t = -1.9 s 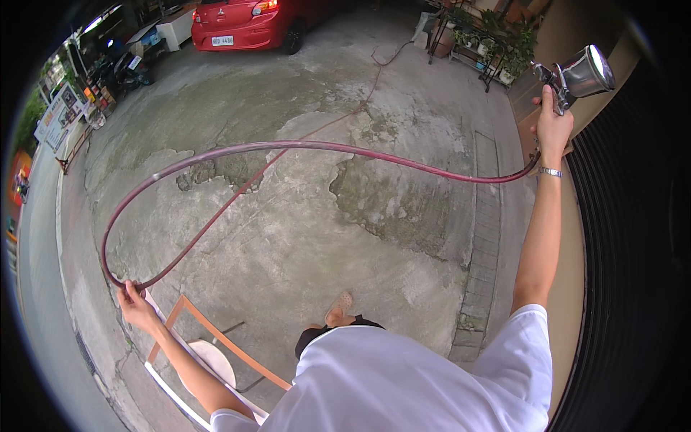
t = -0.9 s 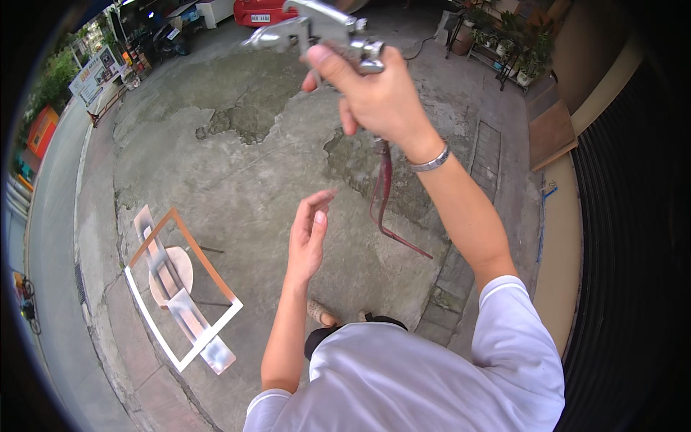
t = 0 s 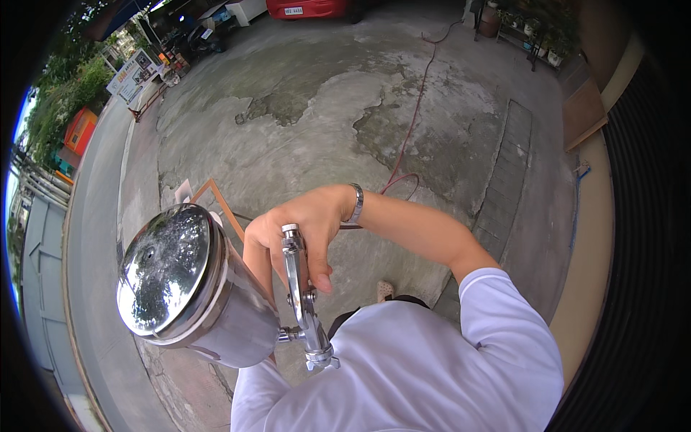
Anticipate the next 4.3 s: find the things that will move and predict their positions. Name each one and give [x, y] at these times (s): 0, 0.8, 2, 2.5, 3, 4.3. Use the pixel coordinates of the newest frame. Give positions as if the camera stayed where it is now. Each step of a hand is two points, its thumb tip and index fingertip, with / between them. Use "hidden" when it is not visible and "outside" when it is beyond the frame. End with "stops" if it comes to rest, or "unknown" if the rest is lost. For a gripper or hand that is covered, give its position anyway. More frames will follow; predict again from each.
metal paint spray gun with cup: [243, 308] [231, 296] [192, 352] [161, 381] [154, 397] [167, 396]
long red air hose: [395, 178] [332, 305] [353, 342] [405, 300] [407, 380] [395, 388]
left hand: [282, 238]/[283, 227] [219, 345]/[221, 343] [234, 389]/[236, 382] [206, 418]/[205, 411] [204, 428]/[202, 423] [216, 428]/[214, 423]
right hand: [327, 299]/[300, 295] [277, 270]/[284, 276] [388, 279]/[377, 283] [449, 104]/[454, 101] [477, 270]/[477, 275] [466, 280]/[468, 274]

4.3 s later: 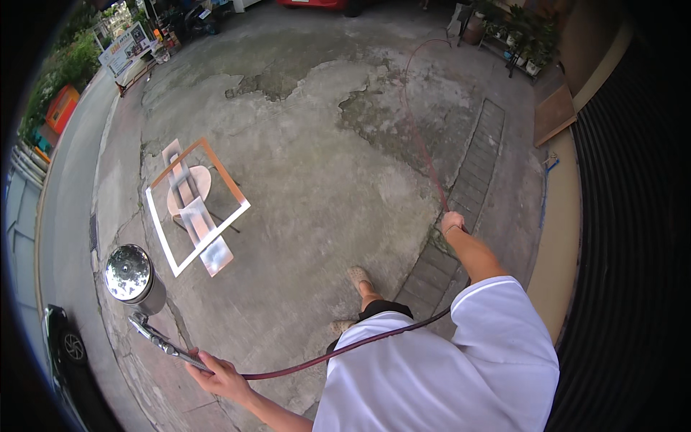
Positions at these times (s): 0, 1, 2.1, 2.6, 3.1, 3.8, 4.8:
metal paint spray gun with cup: [142, 305] [127, 305] [126, 349] [120, 341] [120, 305] [131, 241] [143, 225]
long red air hose: [383, 335] [394, 327] [391, 294] [389, 279] [398, 265] [410, 227] [325, 205]
left hand: [197, 351]/[195, 346] [179, 347]/[177, 343] [177, 375]/[174, 373] [182, 367]/[185, 370] [184, 339]/[179, 335] [199, 281]/[200, 282] [214, 250]/[217, 262]
right hand: [447, 220]/[448, 216] [485, 259]/[480, 261] [470, 173]/[460, 173] [471, 91]/[467, 67] [477, 77]/[469, 49] [468, 59]/[464, 40] [314, 186]/[305, 170]

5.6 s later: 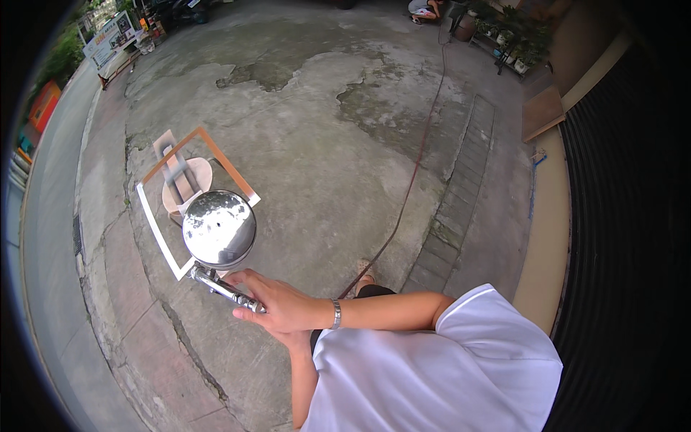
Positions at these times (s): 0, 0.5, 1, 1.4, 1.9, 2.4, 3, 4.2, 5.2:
metal paint spray gun with cup: [220, 257] [200, 293] [203, 321] [251, 370] [407, 356] [490, 347] [421, 340] [447, 398] [446, 285]
long red air hose: [383, 246] [342, 255] [362, 244] [374, 238] [478, 269] [525, 276] [430, 342] [461, 305] [393, 299]
left hand: [288, 300]/[270, 291] [290, 316]/[267, 304] [258, 317]/[253, 303] [224, 366]/[249, 336] [429, 423]/[404, 340] [525, 380]/[513, 352] [434, 375]/[424, 336] [492, 418]/[449, 425] [410, 326]/[403, 314]
right hand: [238, 314]/[237, 288] [231, 336]/[226, 317] [260, 357]/[241, 342] [324, 363]/[298, 356] [443, 309]/[392, 262] [440, 360]/[431, 320] [400, 349]/[377, 368] [400, 358]/[443, 329] [415, 343]/[405, 314]

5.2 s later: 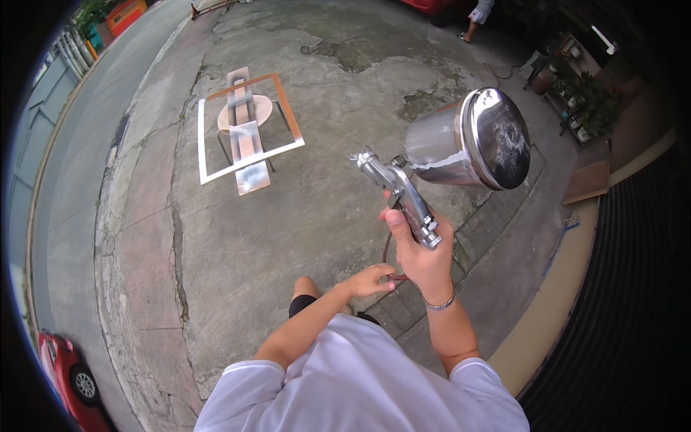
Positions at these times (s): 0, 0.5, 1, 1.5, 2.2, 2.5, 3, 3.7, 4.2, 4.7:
metal paint spray gun with cup: [432, 162] [400, 35] [349, 15] [297, 26] [288, 53] [284, 41] [297, 63] [313, 101] [301, 92] [297, 69]
long red air hose: [387, 254] [392, 202] [372, 134] [341, 92] [343, 85] [331, 85] [346, 101] [369, 135] [355, 122] [339, 114]
left hand: [392, 285]/[390, 277] [326, 223]/[323, 227] [327, 173]/[326, 179] [326, 129]/[327, 137] [328, 114]/[329, 118] [330, 107]/[331, 110] [332, 126]/[335, 129] [357, 163]/[364, 165] [349, 147]/[355, 149] [341, 137]/[346, 138]
right hand: [389, 210]/[390, 190] [388, 54]/[390, 63] [347, 31]/[353, 38] [302, 35]/[308, 38] [295, 56]/[301, 57] [287, 49]/[293, 51] [304, 68]/[308, 70] [325, 103]/[329, 104] [311, 96]/[317, 96] [303, 78]/[308, 80]

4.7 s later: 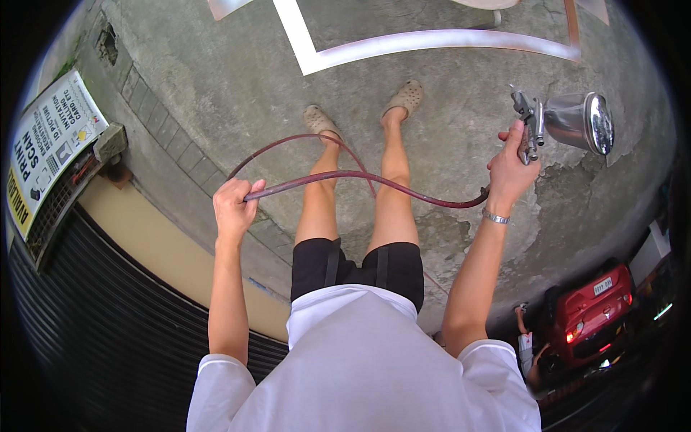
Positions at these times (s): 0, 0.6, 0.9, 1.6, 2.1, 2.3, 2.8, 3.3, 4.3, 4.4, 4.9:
metal paint spray gun with cup: [551, 121] [417, 106] [526, 122] [338, 135] [509, 100] [548, 101] [608, 110] [610, 115] [397, 95] [468, 85] [607, 112]
long red air hose: [356, 174] [308, 206] [333, 181] [269, 214] [352, 181] [390, 169] [475, 150] [465, 148] [287, 202] [319, 194] [440, 142]
left hand: [262, 181]/[244, 198] [230, 193]/[215, 212] [242, 194]/[226, 210] [207, 194]/[193, 213] [257, 177]/[237, 196] [290, 167]/[267, 185] [382, 151]/[357, 164] [365, 136]/[339, 150] [206, 166]/[187, 188] [223, 168]/[202, 189] [343, 152]/[324, 159]
right hand: [513, 121]/[504, 130] [389, 139]/[397, 142] [487, 121]/[480, 128] [316, 170]/[328, 170] [478, 114]/[476, 121] [523, 108]/[517, 116] [589, 106]/[579, 115] [590, 114]/[578, 122] [371, 132]/[383, 139] [437, 111]/[441, 125] [586, 107]/[578, 111]

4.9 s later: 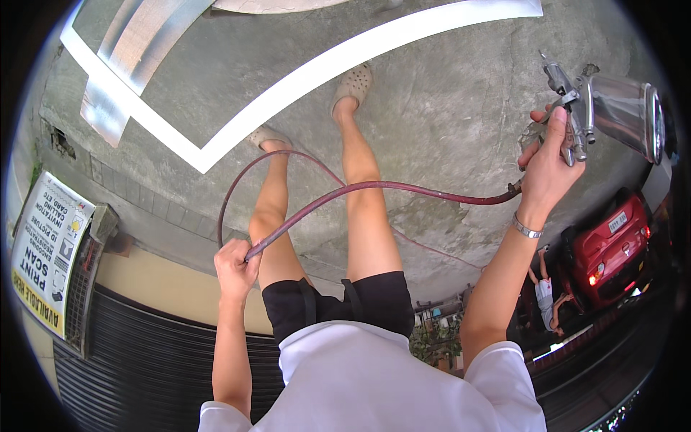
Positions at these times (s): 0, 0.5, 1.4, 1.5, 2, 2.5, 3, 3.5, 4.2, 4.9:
metal paint spray gun with cup: [592, 108] [619, 114] [636, 103] [627, 98] [466, 104] [279, 166] [218, 177] hidden hidden hidden
long red air hose: [362, 185] [386, 187] [415, 171] [401, 177] [307, 240] [248, 267] [238, 273] [221, 208] [161, 206] [184, 157]
left hand: [260, 242]/[244, 258] [273, 237]/[255, 254] [288, 235]/[266, 255] [277, 235]/[256, 255] [207, 259]/[197, 279] [185, 276]/[182, 293] [190, 282]/[185, 297] [205, 297]/[202, 293] [187, 359]/[202, 354] [211, 371]/[225, 365]
right hand: [555, 107]/[544, 107] [593, 111]/[581, 110] [608, 87]/[592, 94] [597, 87]/[581, 96] [422, 146]/[426, 154] [261, 214]/[281, 210] [220, 229]/[239, 215] unknown

